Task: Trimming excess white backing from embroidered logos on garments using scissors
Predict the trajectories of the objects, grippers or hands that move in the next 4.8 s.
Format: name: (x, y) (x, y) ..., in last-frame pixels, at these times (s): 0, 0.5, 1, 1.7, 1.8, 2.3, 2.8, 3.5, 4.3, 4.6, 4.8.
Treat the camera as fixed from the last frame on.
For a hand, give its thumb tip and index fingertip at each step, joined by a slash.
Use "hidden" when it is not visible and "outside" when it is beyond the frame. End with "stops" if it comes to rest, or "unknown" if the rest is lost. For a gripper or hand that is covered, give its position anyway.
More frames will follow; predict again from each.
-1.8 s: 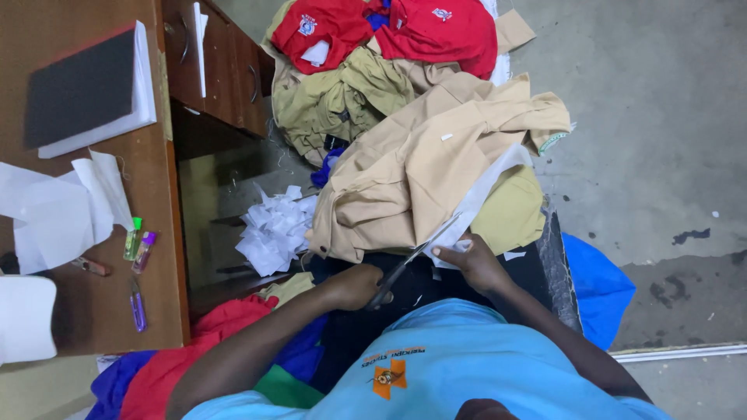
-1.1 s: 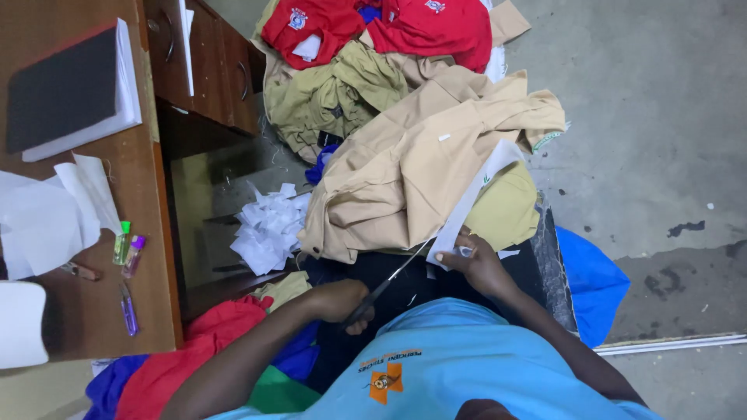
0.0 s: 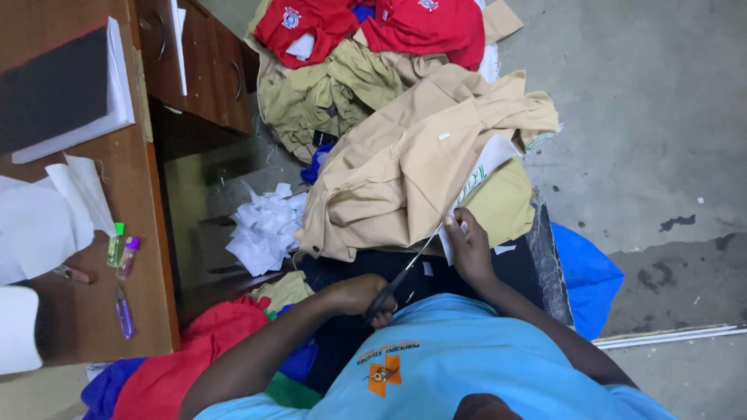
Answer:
black-handled scissors: (400, 276) (409, 267) (426, 250) (446, 218) (451, 214) (416, 240) (433, 194) (427, 204) (380, 232) (401, 160) (445, 167)
beige garment with green lettering: (418, 163) (419, 162) (419, 161) (416, 153) (415, 152) (413, 150) (400, 154) (406, 151) (418, 188) (418, 164) (423, 159)
white backing strip: (470, 190) (469, 200) (470, 203) (479, 190) (481, 188) (517, 155) (508, 134) (492, 161) (490, 247) (502, 234) (514, 224)
left hand: (404, 308)/(393, 319) (415, 298)/(402, 308) (431, 279)/(427, 287) (455, 239)/(451, 249) (457, 238)/(450, 247) (405, 270)/(399, 275) (445, 236)/(442, 235) (440, 244)/(437, 245) (397, 275)/(402, 273) (416, 184)/(407, 180) (446, 197)/(435, 192)
right hand: (449, 215)/(446, 222) (452, 230)/(459, 244) (450, 238)/(458, 252) (457, 240)/(462, 255) (455, 244)/(460, 257) (573, 176)/(585, 140) (515, 121)/(537, 96) (492, 168)/(480, 149) (480, 261)/(499, 256) (477, 225)/(482, 224) (503, 222)/(504, 222)

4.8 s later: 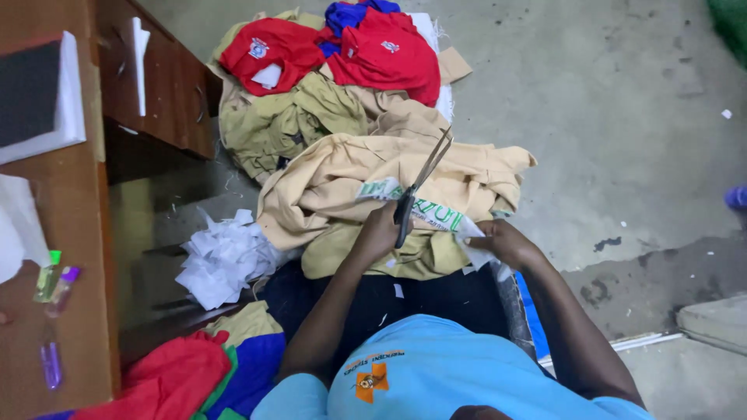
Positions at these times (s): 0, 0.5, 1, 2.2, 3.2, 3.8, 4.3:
black-handled scissors: (412, 192) (411, 276) (422, 267) (439, 228) (305, 220) (214, 214) (366, 153)
beige garment with green lettering: (391, 184) (390, 171) (389, 171) (388, 174) (378, 175) (370, 139) (392, 151)
white backing strip: (476, 245) (480, 222) (479, 224) (467, 241) (343, 235) hidden hidden
left hand: (414, 220)/(402, 216) (405, 317)/(403, 324) (420, 307)/(421, 306) (443, 265)/(442, 268) (344, 241)/(321, 226) (242, 211)/(230, 210) (359, 151)/(375, 161)
right hand: (466, 244)/(467, 244) (465, 203)/(458, 201) (466, 203)/(459, 202) (456, 238)/(457, 242) (343, 262)/(344, 209) (401, 139)/(394, 130) (390, 179)/(369, 151)

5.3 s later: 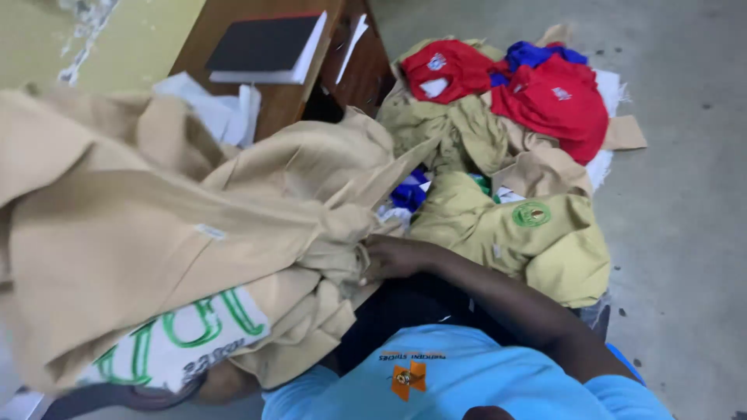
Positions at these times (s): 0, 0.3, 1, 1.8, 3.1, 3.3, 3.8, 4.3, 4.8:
black-handled scissors: hidden hidden (94, 309) (506, 194) (472, 216) (504, 229) (453, 191) (529, 236) (519, 219)
beige garment with green lettering: (198, 239) (165, 348) (238, 324) (312, 248) stops
olive shirt with round green logo: (514, 239) (514, 239) (514, 239) (503, 253) (495, 265) (498, 253) (505, 245) (475, 235) (464, 235)
white backing sheet: hidden hidden hidden hidden hidden (569, 289) (546, 297) (573, 234) (586, 278)
right hand: (365, 284)/(357, 269) (302, 405)/(285, 409) (347, 367)/(329, 353) (551, 240)/(573, 231) (486, 310)/(496, 321) (485, 271)/(496, 283) (555, 261)/(563, 279) (601, 235)/(585, 238) (594, 261)/(605, 266)

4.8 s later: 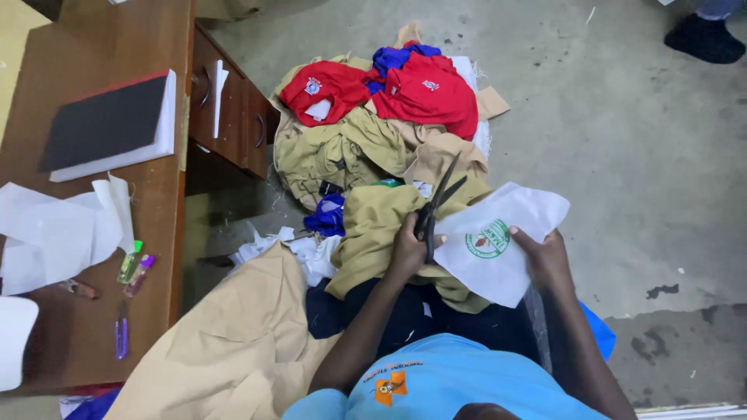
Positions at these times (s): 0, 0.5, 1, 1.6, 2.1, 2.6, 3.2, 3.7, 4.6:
black-handled scissors: (431, 209) (426, 186) (457, 252) (438, 308) (440, 287) (444, 275) (448, 262) (423, 257) (432, 277)
olive shirt with round green logo: (391, 239) (397, 233) (410, 229) (411, 230) (408, 231) (405, 231) (399, 230) (403, 225) (400, 231)
white backing sheet: (502, 239) (474, 224) (511, 214) (510, 203) (498, 209) (487, 214) (477, 229) (482, 225) (484, 236)
left hand: (446, 238)/(431, 223) (464, 227)/(459, 214) (463, 288)/(460, 292) (433, 336)/(420, 334) (444, 320)/(429, 322) (446, 314)/(435, 316) (452, 294)/(443, 305) (402, 274)/(392, 280) (412, 321)/(407, 312)
right hand: (502, 224)/(512, 223) (426, 292)/(456, 230) (506, 223)/(502, 216) (500, 209)/(514, 205) (490, 220)/(497, 213) (474, 230)/(481, 219) (468, 254)/(471, 237) (512, 206)/(474, 203) (466, 260)/(470, 240)

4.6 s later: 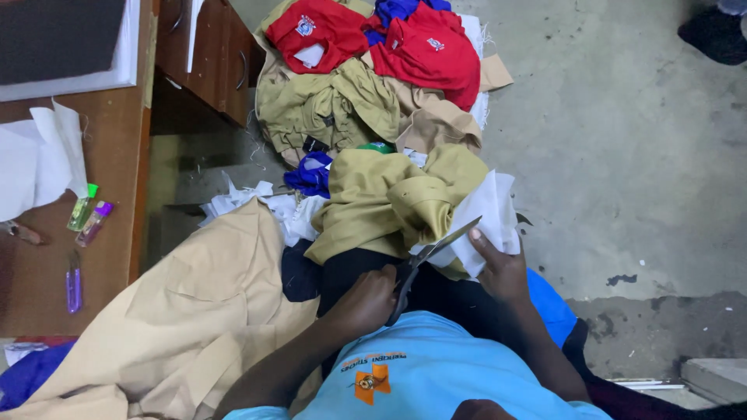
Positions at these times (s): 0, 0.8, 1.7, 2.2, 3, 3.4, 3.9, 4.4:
black-handled scissors: (423, 257) (396, 252) (421, 269) (424, 264) (419, 263) (425, 261) (424, 263) (415, 266)
white backing sheet: (484, 222) (468, 232) (496, 225) (491, 235) (523, 224) (485, 219) (486, 231) (489, 253)
left hand: (396, 299)/(392, 289) (370, 260)/(367, 259) (407, 310)/(395, 303) (411, 304)/(401, 301) (385, 300)/(385, 283) (397, 304)/(392, 295) (396, 303)/(396, 297) (384, 288)/(383, 281)
right hand: (463, 244)/(469, 224) (503, 202)/(468, 197) (477, 239)/(470, 231) (466, 250)/(464, 239) (507, 225)/(507, 223) (481, 229)/(480, 230) (467, 246)/(472, 254) (492, 236)/(471, 239)

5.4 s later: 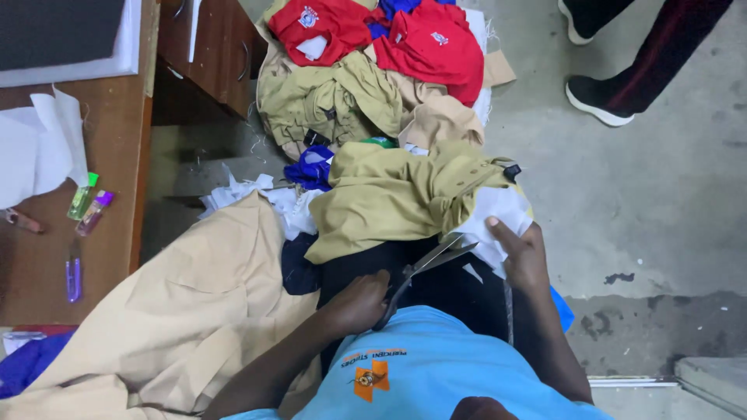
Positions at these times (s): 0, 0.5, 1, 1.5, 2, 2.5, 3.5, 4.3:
black-handled scissors: (412, 270) (414, 267) (429, 259) (421, 251) (405, 251) (375, 255) (379, 287) (404, 275)
olive shirt with round green logo: (403, 196) (408, 196) (415, 198) (413, 199) (409, 196) (448, 184) (418, 192) (415, 195)
white backing sheet: (496, 224) (501, 232) (479, 249) (472, 258) (467, 251) (585, 205) (467, 258) (449, 272)
left hand: (384, 301)/(386, 291) (388, 298)/(390, 290) (401, 295)/(401, 291) (394, 282)/(389, 273) (376, 278)/(372, 268) (360, 290)/(352, 284) (357, 318)/(347, 313) (374, 308)/(373, 298)
right hand: (485, 218)/(484, 220) (488, 231)/(487, 230) (469, 244)/(473, 243) (463, 250)/(465, 233) (464, 226)/(474, 223) (586, 194)/(586, 188) (455, 238)/(457, 237) (434, 258)/(436, 262)

